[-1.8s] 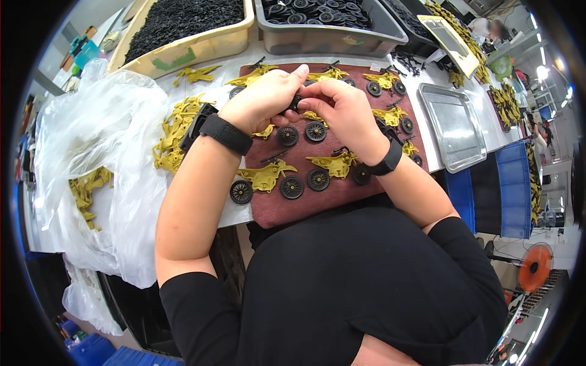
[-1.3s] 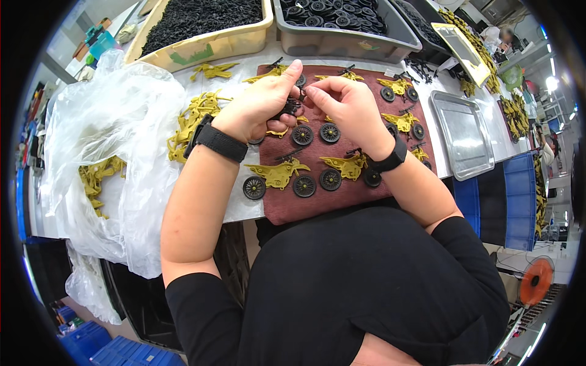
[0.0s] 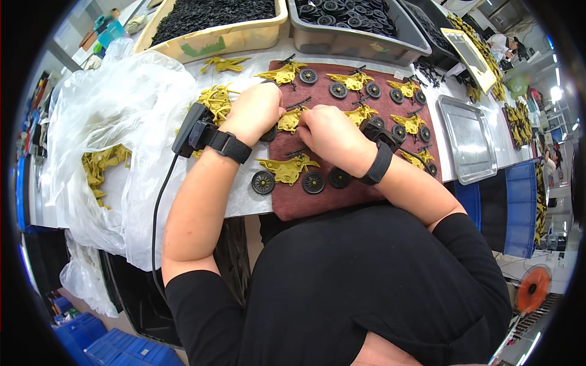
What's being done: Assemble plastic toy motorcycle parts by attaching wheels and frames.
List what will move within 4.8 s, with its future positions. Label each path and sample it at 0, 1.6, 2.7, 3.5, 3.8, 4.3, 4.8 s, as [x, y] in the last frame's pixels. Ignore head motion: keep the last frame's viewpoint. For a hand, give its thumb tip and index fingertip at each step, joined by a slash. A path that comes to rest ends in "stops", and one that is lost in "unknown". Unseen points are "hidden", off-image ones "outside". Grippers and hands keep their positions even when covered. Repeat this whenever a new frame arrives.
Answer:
left hand: [279, 111]/[274, 108] [283, 98]/[284, 97] [286, 98]/[287, 97] [284, 99]/[286, 98] [289, 106]/[281, 100] [287, 95]/[277, 91] [240, 144]/[260, 154]
right hand: [303, 129]/[308, 128] [306, 132]/[313, 129] [307, 130]/[315, 127] [308, 131]/[315, 130] [308, 133]/[319, 134] unknown

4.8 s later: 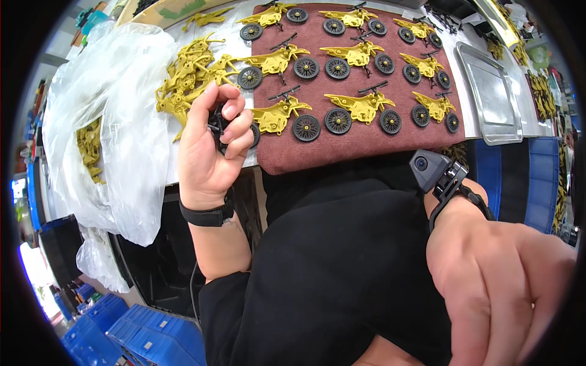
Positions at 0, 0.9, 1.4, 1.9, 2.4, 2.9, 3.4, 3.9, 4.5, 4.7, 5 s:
handful of small black plastic parts: [220, 126] [256, 140] [264, 147] [269, 141] [274, 140] [274, 144] hidden hidden hidden hidden hidden
small black plastic kickstand: hidden hidden hidden hidden hidden [283, 111] [282, 123] [281, 133] [284, 130] stops
left hand: [209, 86]/[231, 94] [246, 102]/[269, 109] [253, 108]/[281, 117] [259, 105]/[290, 104] [255, 107]/[283, 98] [268, 105]/[284, 105] [263, 106]/[260, 98] [267, 108]/[259, 106] [274, 103]/[264, 100] stops

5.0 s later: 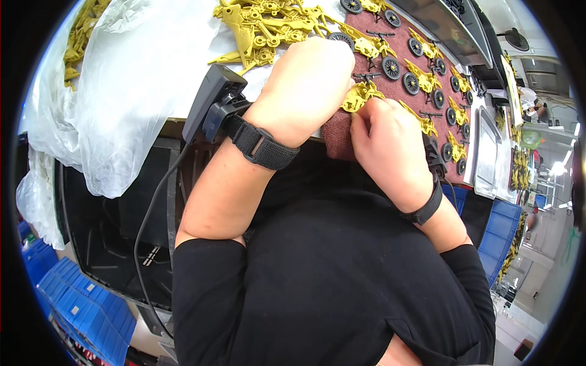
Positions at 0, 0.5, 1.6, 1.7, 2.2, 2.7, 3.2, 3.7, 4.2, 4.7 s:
small black plastic kickstand: hidden hidden [431, 123] [433, 122] [427, 135] [422, 144] [421, 147] stops
small black plastic kickstand: hidden hidden hidden hidden hidden hidden hidden hidden [459, 145] [456, 164]
right hand: [361, 116]/[368, 118] [365, 120]/[371, 124] [423, 127]/[423, 121] [426, 124]/[426, 120] [427, 140]/[429, 133] [414, 151]/[419, 154] [407, 146]/[412, 148] [451, 140]/[455, 126] [460, 152]/[454, 145] [455, 168]/[456, 165]

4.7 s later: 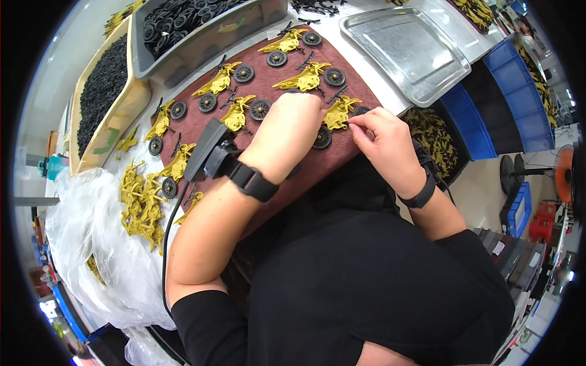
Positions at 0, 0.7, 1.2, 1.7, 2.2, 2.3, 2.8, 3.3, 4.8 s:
left hand: [321, 114]/[316, 112] [325, 110]/[319, 111] [326, 112]/[328, 111] [327, 114]/[328, 111] [274, 57]/[265, 67] [187, 32]/[186, 49] [99, 117]/[102, 116] [141, 225]/[136, 234] [202, 230]/[192, 212]
right hand: [355, 129]/[354, 122] [355, 132]/[358, 130] [359, 131]/[359, 130] [357, 131]/[362, 132] [358, 125]/[364, 117] [358, 125]/[362, 117] [341, 125]/[340, 120] [291, 132]/[289, 128] [224, 201]/[217, 190]

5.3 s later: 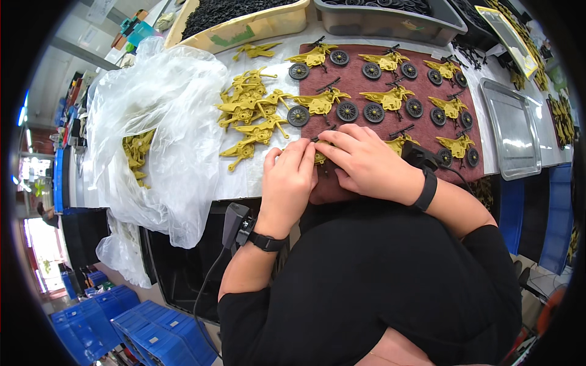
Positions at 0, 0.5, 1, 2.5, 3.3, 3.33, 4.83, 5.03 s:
yellow toy motorcycle with black wheels: [320, 157] [330, 171] [322, 152] [335, 158] [316, 160] stops
yellow motorcycle frame half: [320, 157] [330, 170] [324, 149] [336, 157] [317, 159] stops
yellow motorcycle frame half: [260, 132] [260, 132] [260, 132] [260, 132] [260, 132] [260, 132] [389, 148] [387, 148]
small black plastic kickstand: [325, 176] [328, 176] [331, 177] [347, 182] [319, 181] stops
left hand: [311, 168]/[313, 147] [324, 184]/[322, 163] [315, 174]/[315, 157] [326, 176]/[335, 155] [264, 155]/[258, 131] [263, 152]/[258, 127] [385, 168]/[394, 141] [381, 165]/[391, 145]
right hand: [341, 173]/[323, 149] [348, 173]/[333, 160] [348, 180]/[341, 118] [348, 132]/[340, 130] [388, 134]/[389, 109] [388, 135]/[388, 110] [424, 149]/[421, 133] [417, 159]/[411, 144]

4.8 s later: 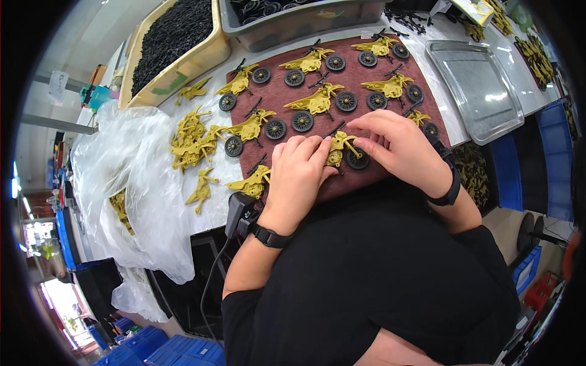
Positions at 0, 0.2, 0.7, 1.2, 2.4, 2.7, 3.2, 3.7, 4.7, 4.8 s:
yellow toy motorcycle with black wheels: [336, 150] [336, 150] [334, 148] [343, 161] [329, 154] [334, 146] [334, 154] [335, 153] [337, 146] [337, 146]
yellow motorcycle frame half: [337, 147] [336, 148] [334, 147] [343, 160] [330, 151] [335, 145] [335, 153] [335, 152] [339, 146] [339, 146]
yellow motorcycle frame half: [201, 189] [201, 189] [201, 189] [201, 189] [201, 189] [201, 189] [201, 189] [201, 189] [413, 123] [410, 124]
left hand: [331, 172]/[331, 143] [326, 170]/[328, 148] [324, 162]/[326, 141] [335, 171]/[338, 155] [320, 164]/[315, 143] [329, 159]/[309, 127] [330, 173]/[331, 155] [209, 204]/[193, 186] [399, 140]/[408, 116] [398, 141]/[404, 117]
right hand: [361, 143]/[353, 127] [357, 156]/[345, 143] [351, 169]/[336, 147] [354, 160]/[350, 152] [351, 156]/[338, 137] [353, 133]/[338, 144] [344, 130]/[340, 157] [348, 149]/[357, 135] [427, 124]/[427, 114] [424, 123]/[424, 116]

